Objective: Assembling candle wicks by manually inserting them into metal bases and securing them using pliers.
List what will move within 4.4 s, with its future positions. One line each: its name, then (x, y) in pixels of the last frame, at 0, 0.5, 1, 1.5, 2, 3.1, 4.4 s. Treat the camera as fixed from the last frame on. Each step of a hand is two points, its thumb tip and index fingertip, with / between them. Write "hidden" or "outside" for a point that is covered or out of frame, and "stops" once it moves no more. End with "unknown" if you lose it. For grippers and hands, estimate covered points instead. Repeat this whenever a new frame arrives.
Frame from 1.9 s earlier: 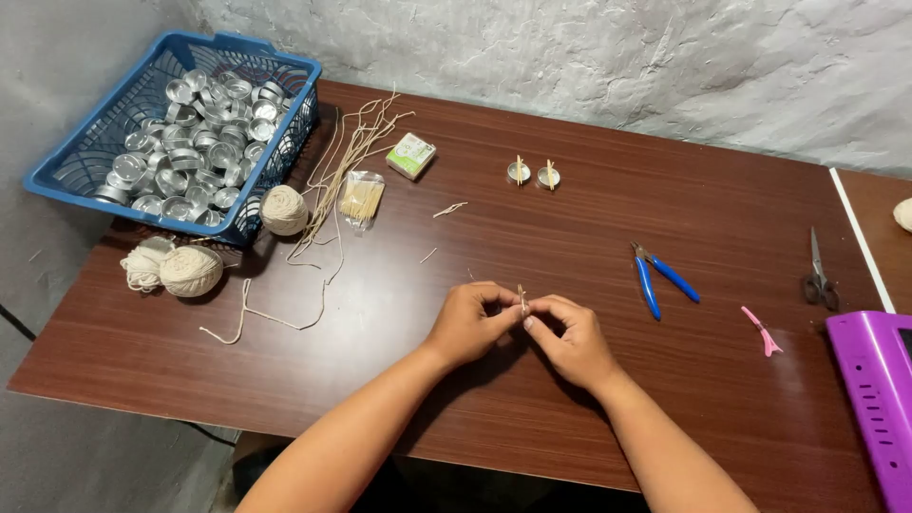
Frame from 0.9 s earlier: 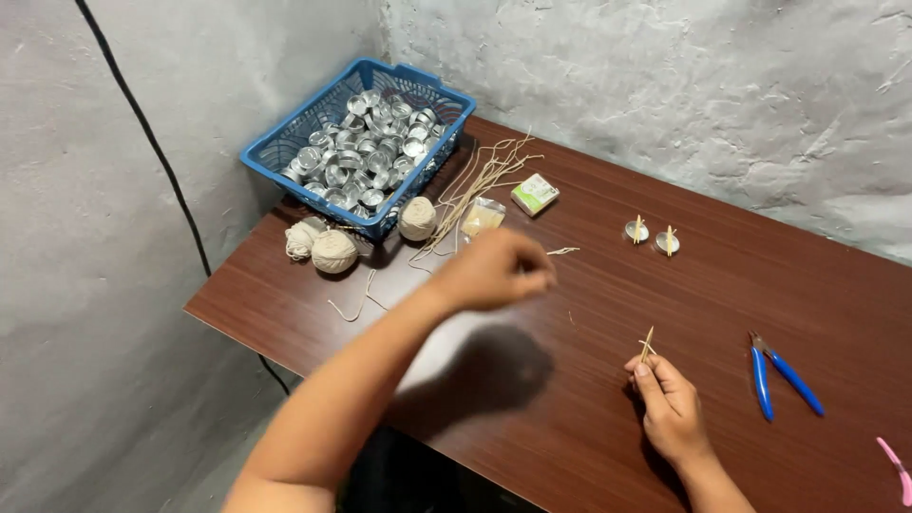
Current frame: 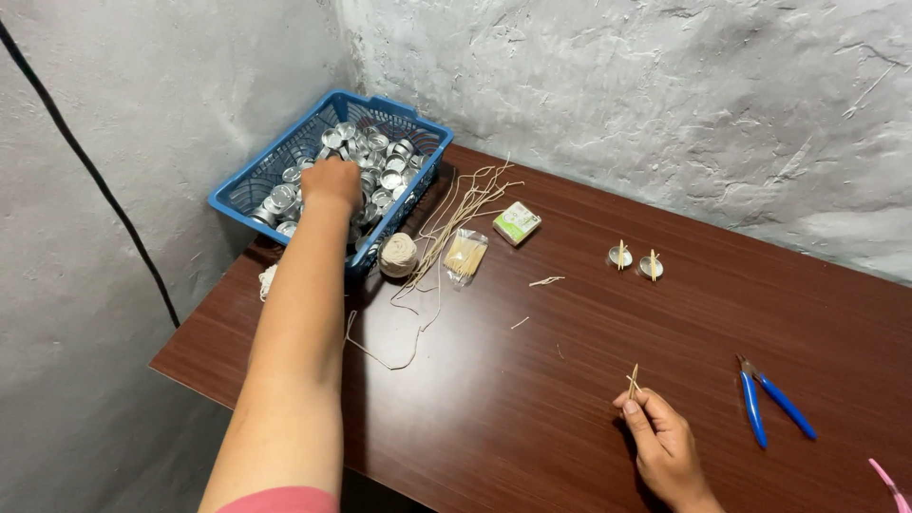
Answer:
toothpick pair with wick: (633, 383) (630, 382) (633, 385) (680, 367) (639, 386) (649, 391) (647, 396)
aluminum tealight cup: hidden hidden (369, 154) (631, 372) (652, 396) stops
left hand: (345, 190)/(347, 190) (363, 172)/(367, 174) (367, 160)/(360, 145) (629, 361)/(631, 353) (612, 383)/(615, 366) (630, 409)/(621, 387) (623, 406)/(624, 380)
right hand: (630, 404)/(616, 405) (627, 403)/(613, 407) (630, 406)/(617, 413) (667, 388)/(649, 388) (646, 415)/(636, 429) (656, 416)/(658, 443) (646, 426)/(670, 428)

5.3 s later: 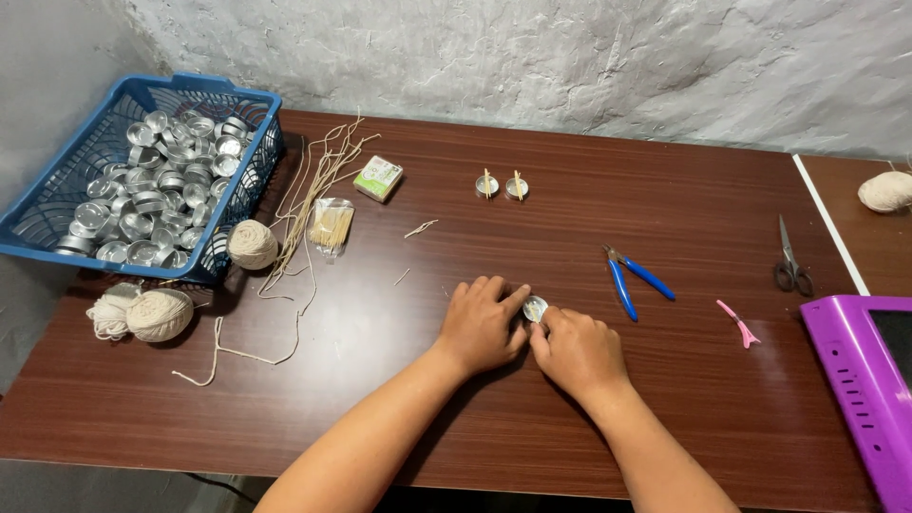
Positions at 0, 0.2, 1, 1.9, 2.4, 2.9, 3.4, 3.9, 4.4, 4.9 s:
toothpick pair with wick: (534, 311) (534, 311) (534, 311) (533, 306) (534, 305) (535, 307) (536, 307) (535, 307) (536, 308) (546, 263)
aluminum tealight cup: (534, 308) (534, 308) (534, 308) (534, 308) (534, 308) (534, 308) (534, 308) (534, 308) (537, 306) (547, 263)
left hand: (517, 323)/(528, 290) (519, 325)/(530, 290) (518, 325)/(528, 288) (517, 324)/(513, 304) (517, 327)/(513, 314) (520, 317)/(513, 315) (522, 316)/(513, 316) (511, 322)/(508, 307) stops
right hand: (536, 332)/(550, 336) (539, 330)/(551, 338) (534, 330)/(549, 332) (535, 332)/(552, 337) (538, 329)/(555, 339) (534, 333)/(551, 345) (534, 333)/(550, 346) (531, 334)/(559, 310) (527, 324)/(549, 295) (538, 275)/(556, 257)

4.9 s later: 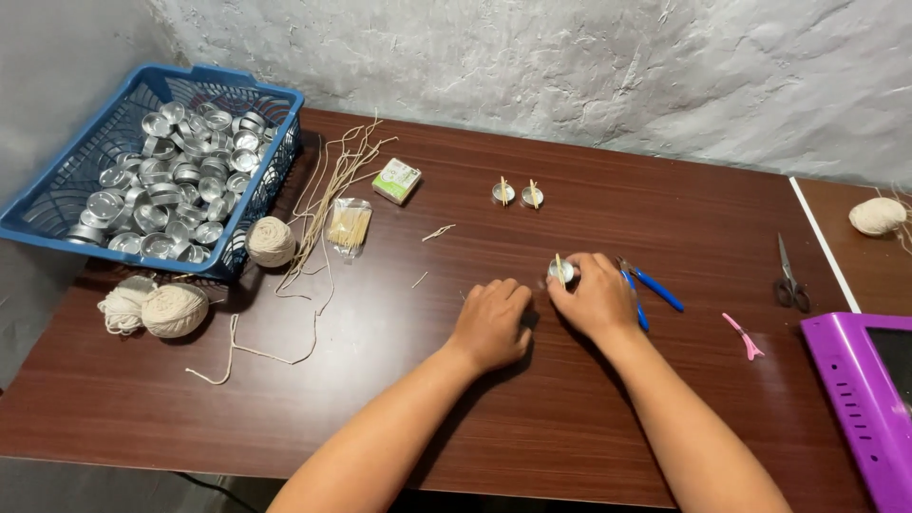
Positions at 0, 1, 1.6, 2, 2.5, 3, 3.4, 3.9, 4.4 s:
toothpick pair with wick: (560, 271) (563, 202) stops
aluminum tealight cup: (561, 271) (563, 202) stops
short white wick piece: (419, 279) (419, 279) hidden hidden hidden (535, 318) (541, 322) (559, 307) (546, 315)
left hand: (521, 330)/(522, 309) (525, 332)/(526, 314) (428, 276)/(422, 269) (417, 282)/(419, 282) (448, 262)/(448, 260) (529, 327)/(527, 296) (543, 336)/(537, 314) (461, 274)/(463, 267) (348, 253)/(345, 243)
right hand: (552, 282)/(569, 266) (556, 210)/(574, 194) (542, 343)/(533, 320) (573, 311)/(567, 299) (592, 302)/(591, 288) (548, 318)/(543, 299) (547, 319)/(544, 319) (571, 299)/(567, 303) (557, 306)/(554, 311)

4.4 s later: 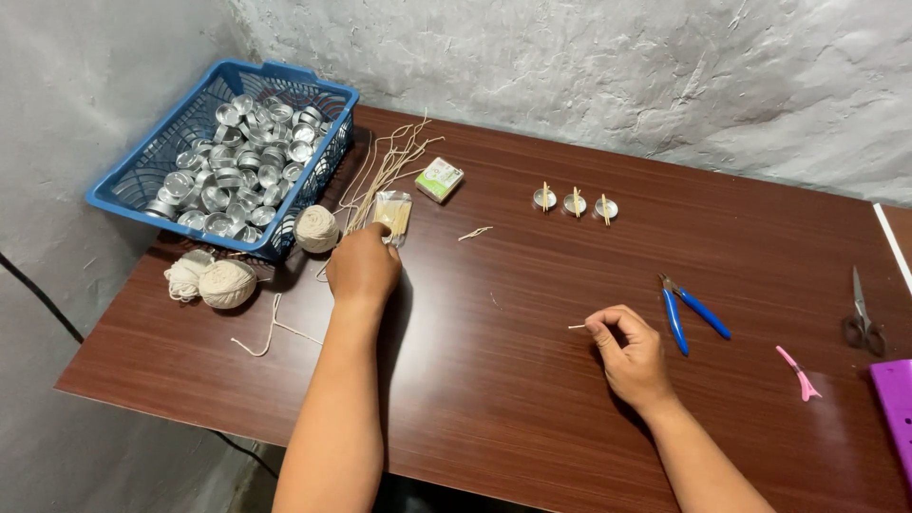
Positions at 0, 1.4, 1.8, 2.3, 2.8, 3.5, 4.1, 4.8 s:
short white wick piece: (579, 326) (571, 332) (572, 332) (575, 331) (582, 329) (582, 346) (576, 359) (594, 332)
pair of wooden toothpicks: hidden hidden hidden (386, 236) (517, 275) (572, 327) (569, 343) (573, 342)
left hand: (387, 246)/(385, 236) (386, 235)/(384, 238) (382, 235)/(374, 241) (383, 248)/(365, 257) (500, 285)/(506, 294) (555, 331)/(548, 332) (560, 350)/(562, 343) (568, 347)/(575, 344)
right hand: (591, 318)/(587, 323) (581, 324)/(579, 327) (583, 324)/(579, 328) (585, 322)/(582, 326) (594, 320)/(588, 325) (584, 328)/(578, 313) (573, 339)/(566, 337) (603, 318)/(603, 310)

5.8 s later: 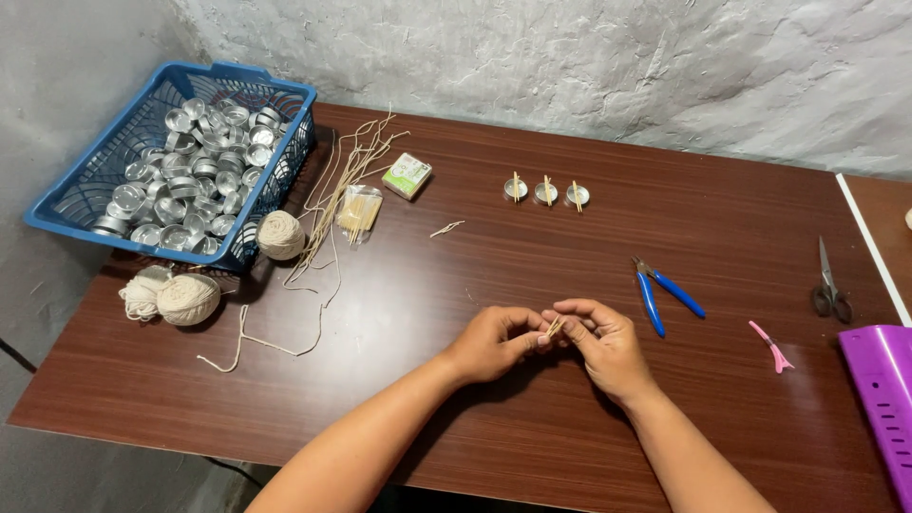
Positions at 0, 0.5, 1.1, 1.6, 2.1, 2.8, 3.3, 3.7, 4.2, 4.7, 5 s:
short white wick piece: (556, 326) (552, 326) (550, 330) (550, 338) (548, 334) (549, 329) (547, 334) (545, 337) (544, 338) (549, 329) (538, 308)
pair of wooden toothpicks: (553, 329) (551, 328) (554, 327) (554, 335) (555, 329) (555, 325) (549, 327) (546, 331) (545, 332) (550, 326) (541, 304)
left hand: (552, 338)/(555, 337) (549, 335)/(553, 332) (547, 336)/(547, 337) (544, 343)/(547, 346) (547, 336)/(549, 340) (547, 332)/(553, 330) (542, 337)/(549, 334) (536, 343)/(542, 337) (536, 341)/(540, 339) (547, 332)/(553, 330) (532, 315)/(538, 312)
right hand: (561, 317)/(554, 302) (556, 319)/(549, 313) (549, 333)/(543, 321) (550, 339)/(541, 333) (550, 331)/(545, 330) (549, 324)/(544, 324) (550, 326)/(541, 324) (549, 329)/(540, 327) (549, 329)/(539, 325) (559, 317)/(548, 314) (563, 312)/(550, 303)

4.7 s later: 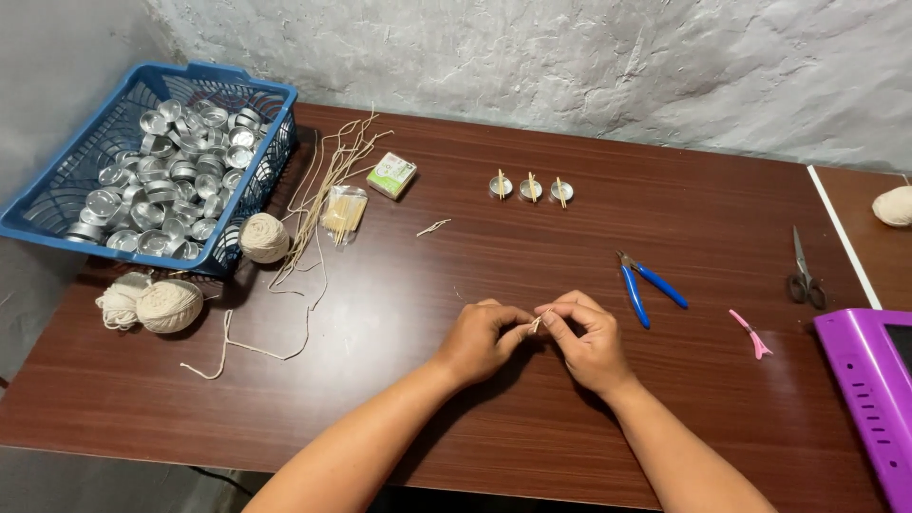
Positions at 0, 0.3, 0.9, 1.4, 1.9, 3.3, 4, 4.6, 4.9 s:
short white wick piece: (534, 325) (523, 304) (445, 244) (468, 255) (478, 263) (537, 307) (531, 305) stops
pair of wooden toothpicks: (536, 322) (526, 300) (445, 241) (468, 252) (478, 260) (538, 304) (534, 302) stops
left hand: (533, 328)/(538, 326) (517, 311)/(523, 308) (446, 254)/(449, 254) (469, 268)/(473, 273) (480, 274)/(484, 280) (530, 314)/(534, 302) (527, 311)/(535, 293) (522, 309)/(533, 294) (518, 311)/(530, 299)
right hand: (544, 313)/(533, 310) (548, 308)/(535, 299) (468, 318)/(469, 305) (492, 497)/(503, 442) (522, 491)/(511, 491) (538, 300)/(529, 297) (534, 299)/(527, 303) (531, 305)/(532, 304) (528, 312)/(531, 311)

